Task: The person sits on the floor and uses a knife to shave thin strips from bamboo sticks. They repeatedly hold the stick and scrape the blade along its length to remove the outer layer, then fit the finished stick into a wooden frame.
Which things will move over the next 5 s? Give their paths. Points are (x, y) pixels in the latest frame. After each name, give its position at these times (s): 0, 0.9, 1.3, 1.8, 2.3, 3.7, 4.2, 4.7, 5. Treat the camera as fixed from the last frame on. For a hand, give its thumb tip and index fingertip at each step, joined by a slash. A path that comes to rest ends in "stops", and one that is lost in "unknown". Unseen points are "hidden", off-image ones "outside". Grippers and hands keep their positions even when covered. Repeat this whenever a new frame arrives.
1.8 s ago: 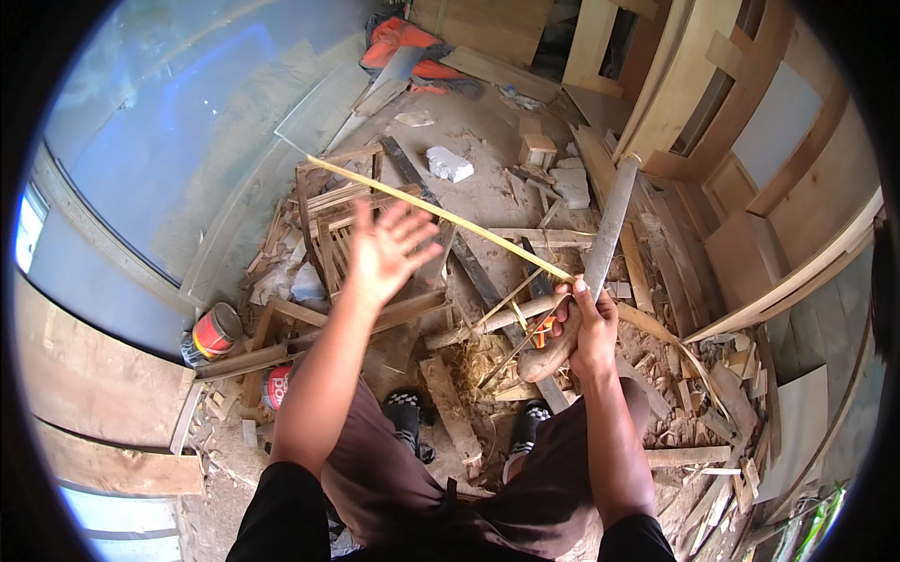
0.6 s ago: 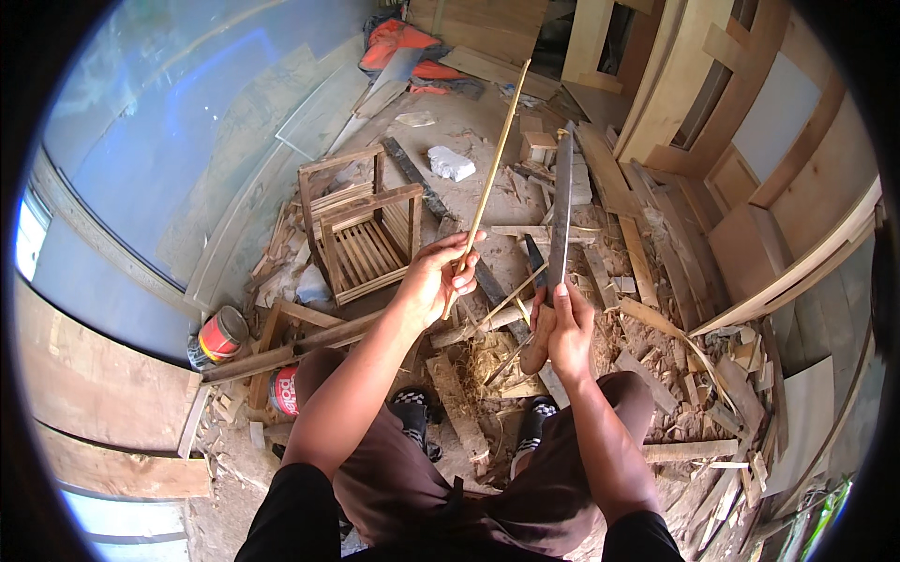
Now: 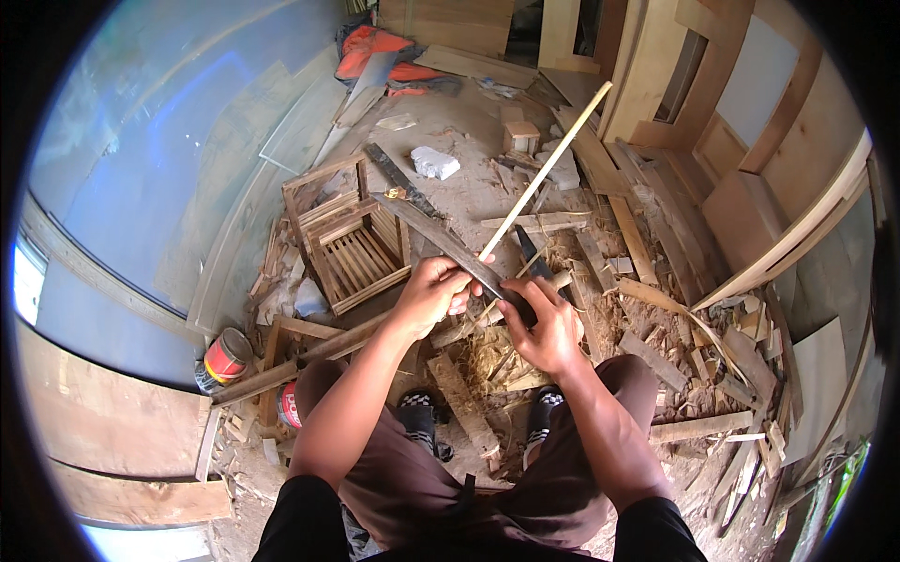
long knife with wooden handle: (471, 263) (475, 263) (477, 259) (480, 259) (478, 261) (458, 297) (500, 262) (503, 258) (473, 278)
thin bamboo stick: (541, 177) (547, 174) (552, 173) (550, 181) (546, 186) (511, 231) (522, 241) (523, 241) (518, 233)
left hand: (473, 271)/(490, 263) (475, 269)/(470, 297) (477, 266)/(464, 299) (477, 264)/(465, 295) (474, 266)/(476, 289) (449, 324)/(460, 311) (462, 326)/(473, 312) stops
right hand: (506, 305)/(507, 285) (509, 304)/(514, 284) (510, 300)/(515, 281) (511, 297)/(515, 277) (505, 298)/(510, 280) (495, 328)/(499, 315) (518, 295)/(525, 283) (520, 289)/(526, 275) (499, 313)/(504, 295)

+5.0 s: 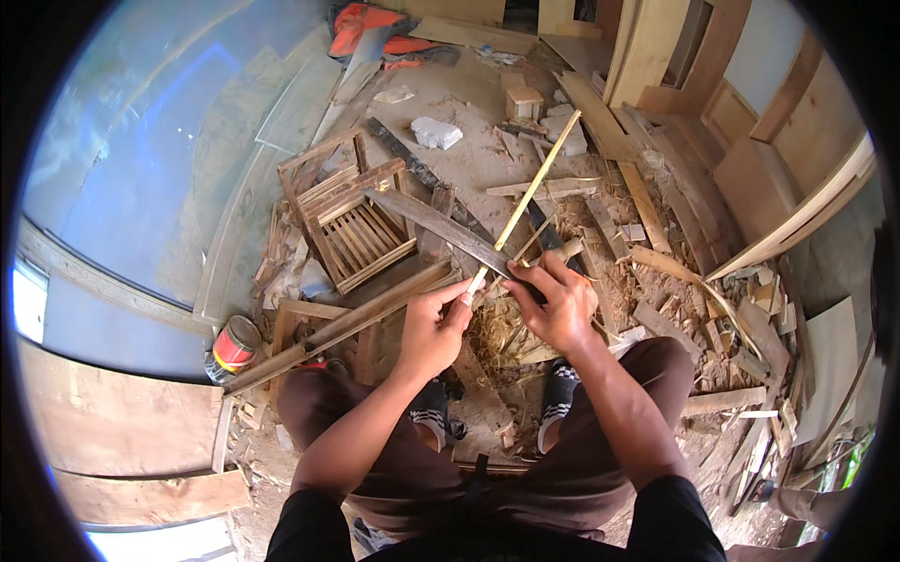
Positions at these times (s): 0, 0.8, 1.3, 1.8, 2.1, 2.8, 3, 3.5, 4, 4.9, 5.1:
long knife with wooden handle: (478, 250) (477, 274) (620, 264) (516, 350) (462, 409) (478, 399) (441, 395) (457, 398) (474, 400) (438, 401) (456, 399)
thin bamboo stick: (525, 201) (525, 233) (405, 312) (392, 363) (420, 370) (409, 384) (414, 380) (416, 368) (402, 359) (422, 381) (421, 385)
left hand: (469, 299)/(481, 282) (456, 322)/(469, 304) (371, 366)/(384, 343) (377, 357)/(389, 370) (403, 368)/(409, 376) (394, 390)/(402, 395) (398, 386)/(404, 392) (398, 368)/(406, 378) (382, 351)/(390, 369) (410, 390)/(412, 396) (414, 393)/(415, 397)
right hand: (507, 287)/(512, 268) (525, 295)/(523, 286) (613, 259)/(622, 263) (523, 360)/(521, 363) (478, 415)/(475, 415) (481, 408)/(480, 402) (463, 414)/(454, 398) (471, 412)/(467, 400) (477, 407)/(472, 403) (466, 420)/(461, 416) (469, 414)/(467, 413)

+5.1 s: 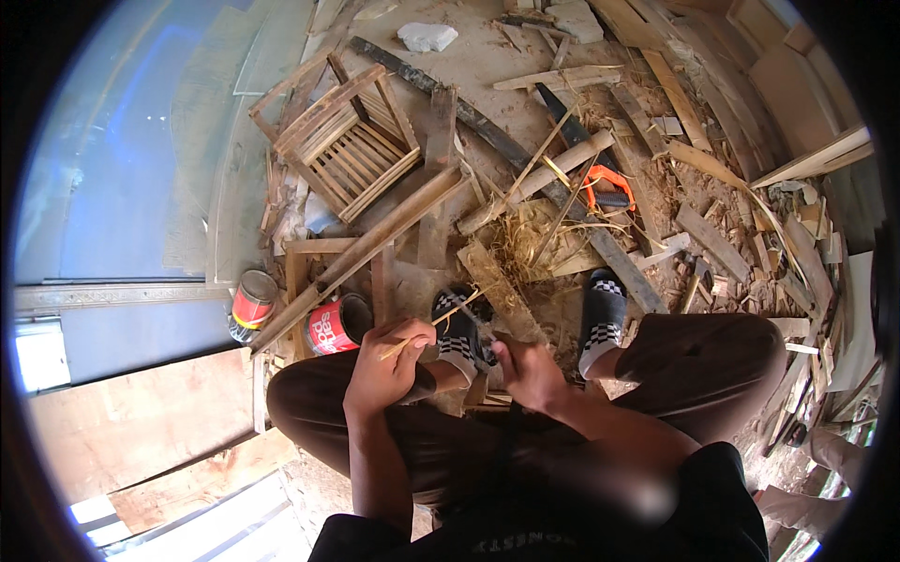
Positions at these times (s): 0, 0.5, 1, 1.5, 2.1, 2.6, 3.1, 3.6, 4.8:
long knife with wooden handle: (481, 329) (508, 325) (494, 326) (502, 328) (522, 333) (534, 325) (439, 328) (440, 339) (438, 314)
thin bamboo stick: (433, 323) (427, 322) (427, 317) (435, 314) (428, 307) (418, 295) (410, 305) (406, 308) (413, 302)
left hand: (425, 335)/(427, 338) (418, 330)/(422, 337) (422, 326)/(424, 333) (424, 327)/(426, 333) (416, 312)/(424, 322) (391, 289)/(402, 303) (393, 308)/(401, 315) (371, 324)/(381, 315) (384, 326)/(393, 316)
right hand: (497, 347)/(496, 344) (512, 332)/(511, 334) (508, 342)/(506, 334) (512, 340)/(510, 335) (529, 340)/(529, 349) (538, 332)/(543, 343) (461, 351)/(458, 342) (458, 357)/(454, 346) (465, 333)/(462, 333)

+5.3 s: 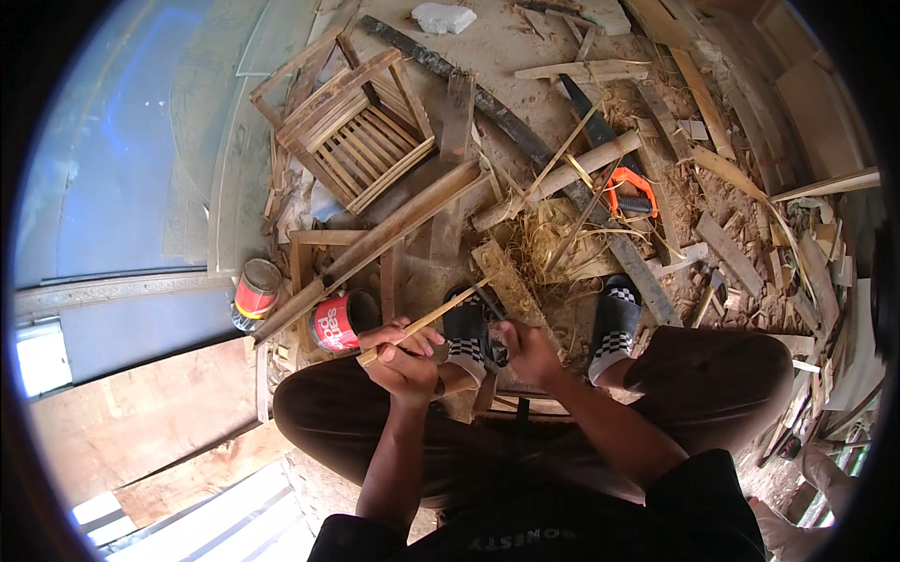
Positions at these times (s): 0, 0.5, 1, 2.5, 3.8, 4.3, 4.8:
long knife with wooden handle: (498, 318) (519, 310) (489, 300) (517, 304) (659, 274) (693, 247) (684, 246)
thin bamboo stick: (425, 320) (423, 307) (402, 284) (393, 278) (476, 284) (492, 191) (490, 162)
left hand: (385, 350)/(396, 331) (371, 345)/(388, 328) (344, 331)/(366, 317) (322, 323)/(350, 312) (330, 315)/(352, 304) (437, 253)/(428, 258) (488, 220)/(461, 217)
right hand: (506, 322)/(503, 328) (516, 313)/(516, 323) (495, 303)/(493, 312) (518, 314)/(517, 323) (687, 252)/(655, 258) (719, 230)/(692, 223) (707, 233)/(682, 228)

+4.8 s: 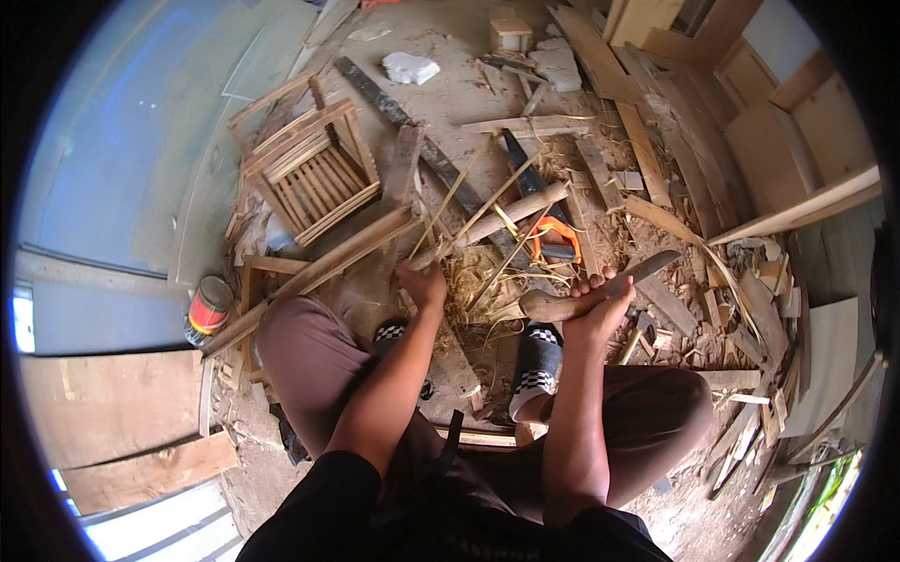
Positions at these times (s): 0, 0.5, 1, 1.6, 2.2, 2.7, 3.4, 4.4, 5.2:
long knife with wooden handle: (607, 289) (620, 294) (640, 299) (658, 323) (543, 288) (564, 300) (574, 308) (370, 349) (386, 340)
thin bamboo stick: (443, 205) (458, 191) stops
thin bamboo stick: (509, 257) (521, 252) (540, 249) (291, 311) (302, 342) (321, 321) (321, 336) (305, 333) (316, 335)
left hand: (434, 258)/(410, 252) (485, 286)/(484, 289) (472, 278)/(478, 288) (285, 252)/(277, 238) (300, 280)/(293, 294) (300, 275)/(298, 262) (295, 297)/(301, 289) (313, 314)/(312, 309) (320, 314)/(312, 304)
right hand: (632, 278)/(606, 272) (643, 286)/(619, 276) (669, 295)/(646, 280) (695, 315)/(652, 290) (564, 275)/(525, 271) (595, 277)/(559, 266) (599, 287)/(562, 276) (388, 377)/(385, 356) (398, 371)/(401, 353)

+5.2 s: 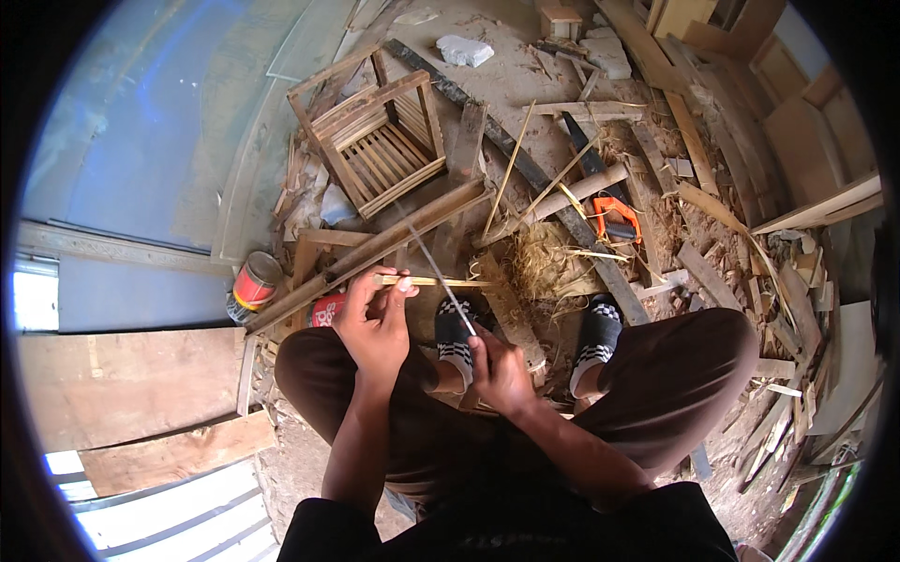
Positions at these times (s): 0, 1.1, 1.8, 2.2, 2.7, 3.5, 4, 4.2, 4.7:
long knife with wooden handle: (458, 309) (493, 314) (500, 319) (508, 325) (507, 323) (514, 327) (528, 328) (523, 330) (501, 316)
thin bamboo stick: (435, 282) (431, 274) (430, 273) (426, 273) (427, 275) (418, 275) (423, 277) (414, 282) (415, 296)
left hand: (400, 278)/(391, 268) (397, 274)/(390, 264) (401, 269)/(392, 259) (388, 265)/(379, 256) (387, 269)/(379, 261) (370, 268)/(362, 261) (366, 272)/(361, 265) (342, 264)/(349, 267) (306, 291)/(363, 316)
right hand: (473, 340)/(472, 323) (497, 329)/(497, 326) (502, 332)/(500, 327) (506, 336)/(508, 326) (507, 330)/(506, 329) (512, 340)/(513, 338) (528, 343)/(527, 347) (522, 337)/(527, 351) (504, 336)/(509, 344)

